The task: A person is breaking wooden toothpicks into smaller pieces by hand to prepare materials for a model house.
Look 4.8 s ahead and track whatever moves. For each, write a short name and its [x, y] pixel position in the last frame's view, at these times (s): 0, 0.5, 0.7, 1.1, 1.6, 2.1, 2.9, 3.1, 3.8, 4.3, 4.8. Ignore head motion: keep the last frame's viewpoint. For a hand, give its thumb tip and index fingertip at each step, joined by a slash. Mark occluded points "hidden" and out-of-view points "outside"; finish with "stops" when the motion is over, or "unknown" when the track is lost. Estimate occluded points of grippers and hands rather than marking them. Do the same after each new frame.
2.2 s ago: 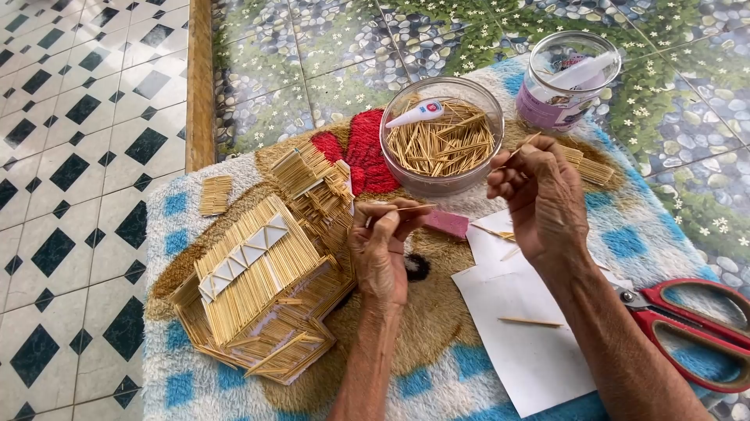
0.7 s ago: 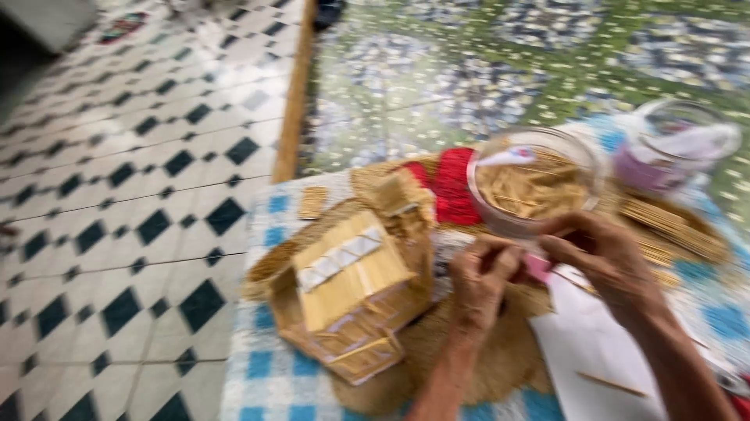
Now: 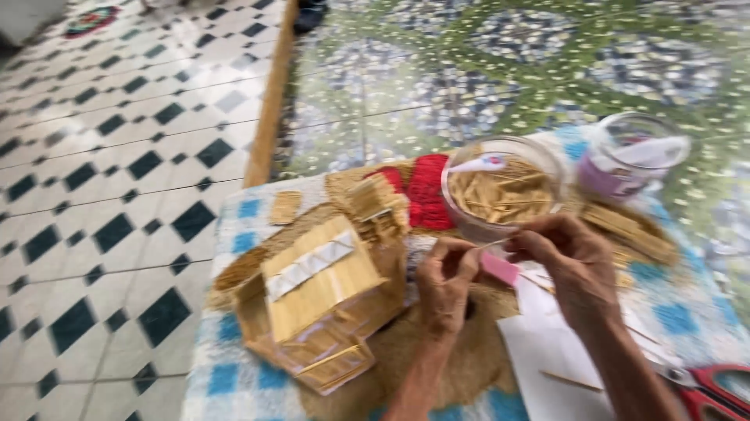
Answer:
wooden toothpick: [489, 244] [452, 246] [452, 246] [447, 246] [446, 246] [445, 239] [447, 240] [448, 243] [444, 247] [442, 247] [423, 243]
left hand: [476, 251]/[475, 252] [436, 240]/[440, 242] [437, 241]/[439, 240] [436, 244]/[437, 240] [436, 246]/[437, 243] [446, 246]/[446, 247] [452, 245]/[453, 248] [457, 247]/[461, 257] [440, 239]/[450, 250] [433, 238]/[445, 249] [418, 236]/[431, 248]
right hand: [521, 238]/[523, 234] [472, 249]/[474, 247] [472, 251]/[473, 249] [464, 257]/[468, 254] [460, 255]/[462, 256] [461, 247]/[462, 250] [454, 249]/[456, 235] [462, 250]/[457, 247] [468, 246]/[470, 245] [475, 240]/[476, 244] [471, 245]/[471, 249]

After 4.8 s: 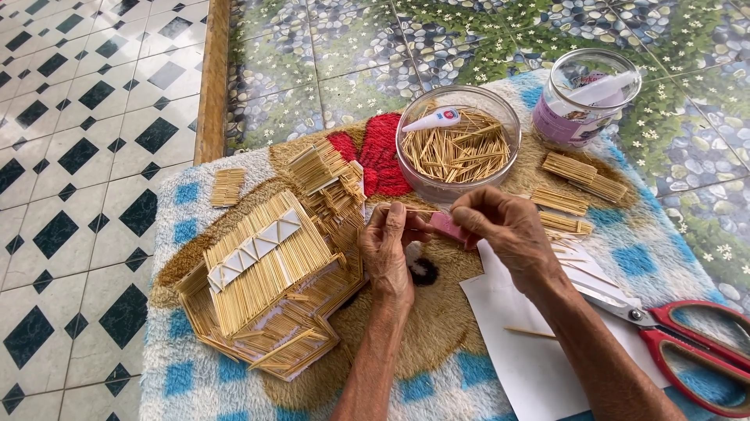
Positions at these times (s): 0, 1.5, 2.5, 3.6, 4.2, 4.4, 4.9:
wooden toothpick: [404, 209] [430, 213] [430, 211] [461, 209] [457, 212] [457, 210] [449, 202]
left hand: [399, 202]/[413, 215] [424, 209]/[435, 220] [425, 208]/[438, 217] [463, 220]/[461, 216] [464, 220]/[466, 219] [463, 220]/[464, 220] [451, 217]/[453, 218]
right hand: [456, 209]/[457, 213] [499, 172]/[508, 169] [450, 235]/[439, 207] [464, 201]/[465, 202] [459, 200]/[458, 206] [461, 202]/[462, 204] [457, 200]/[456, 205]

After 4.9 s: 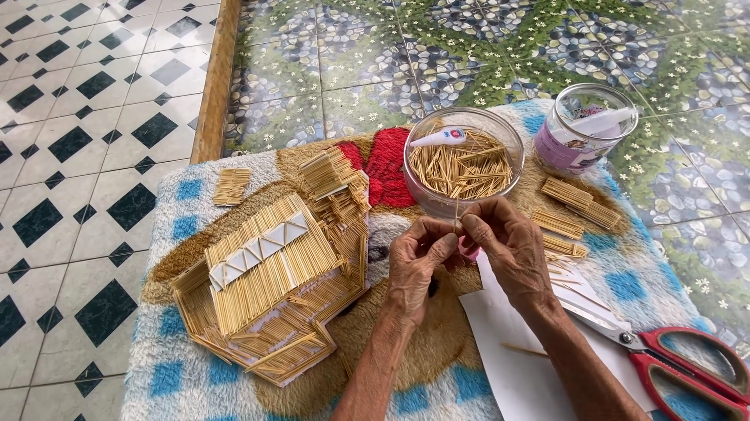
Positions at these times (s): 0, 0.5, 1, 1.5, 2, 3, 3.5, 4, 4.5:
wooden toothpick: [456, 218] [451, 215] [457, 216] [456, 215] [455, 217] [455, 220] [452, 223] [447, 225] [426, 221]
left hand: [457, 232]/[458, 233] [451, 232]/[453, 230] [457, 234]/[456, 232] [456, 231]/[456, 226] [455, 232]/[458, 226] [455, 237]/[460, 230] [452, 231]/[457, 229] [441, 224]/[440, 224] [426, 218]/[426, 220]
right hand: [464, 216]/[462, 221] [466, 218]/[464, 221] [462, 218]/[462, 222] [469, 213]/[469, 217] [464, 216]/[466, 221] [617, 92]/[619, 86] [454, 207]/[459, 212] [462, 226]/[466, 226] [457, 226]/[459, 231]

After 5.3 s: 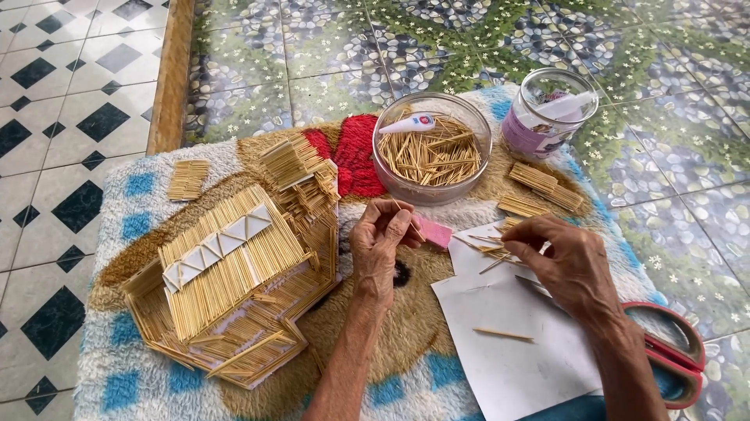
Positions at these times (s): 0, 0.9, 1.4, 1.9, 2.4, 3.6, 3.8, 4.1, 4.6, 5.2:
wooden toothpick: hidden hidden hidden hidden [481, 238] [481, 237] [477, 228] [428, 213] [429, 222] [425, 221]
left hand: [407, 211]/[410, 210] [407, 212]/[410, 212] [409, 212]/[410, 213] [409, 212]/[410, 213] [410, 212]/[411, 212] [411, 212]/[413, 213] [418, 213]/[420, 216] [417, 211]/[420, 213] [428, 213]/[428, 216] [423, 213]/[424, 214]
right hand: [510, 247]/[506, 242] [507, 255]/[502, 255] [487, 255]/[496, 251] [483, 261]/[491, 256] [489, 258]/[487, 251] [494, 235]/[493, 229] [471, 230]/[473, 220] [431, 230]/[431, 216] [432, 237]/[434, 214] [425, 236]/[431, 217]

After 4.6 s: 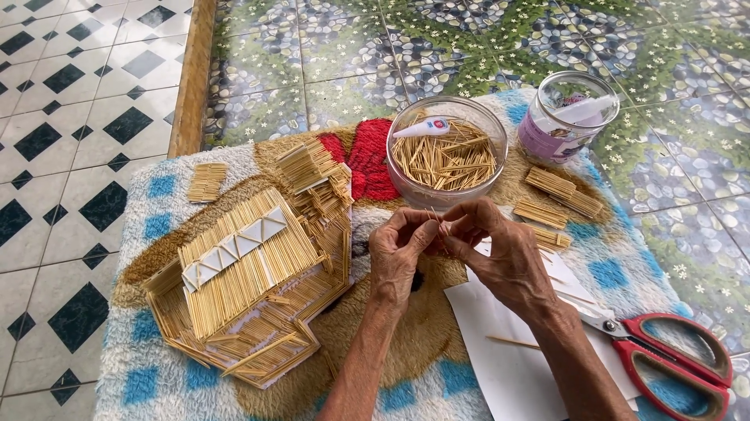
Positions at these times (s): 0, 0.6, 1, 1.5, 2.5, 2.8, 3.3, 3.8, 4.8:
wooden toothpick: [437, 227] [435, 224] [424, 227] [444, 235] [445, 238] [449, 238] stops
wooden toothpick: [444, 226] [440, 225] [431, 223] [447, 235] [449, 238] [452, 238] stops
left hand: [443, 217]/[444, 220] [438, 217]/[439, 218] [421, 208]/[425, 213] [442, 228]/[455, 232] [456, 226]/[456, 227] stops

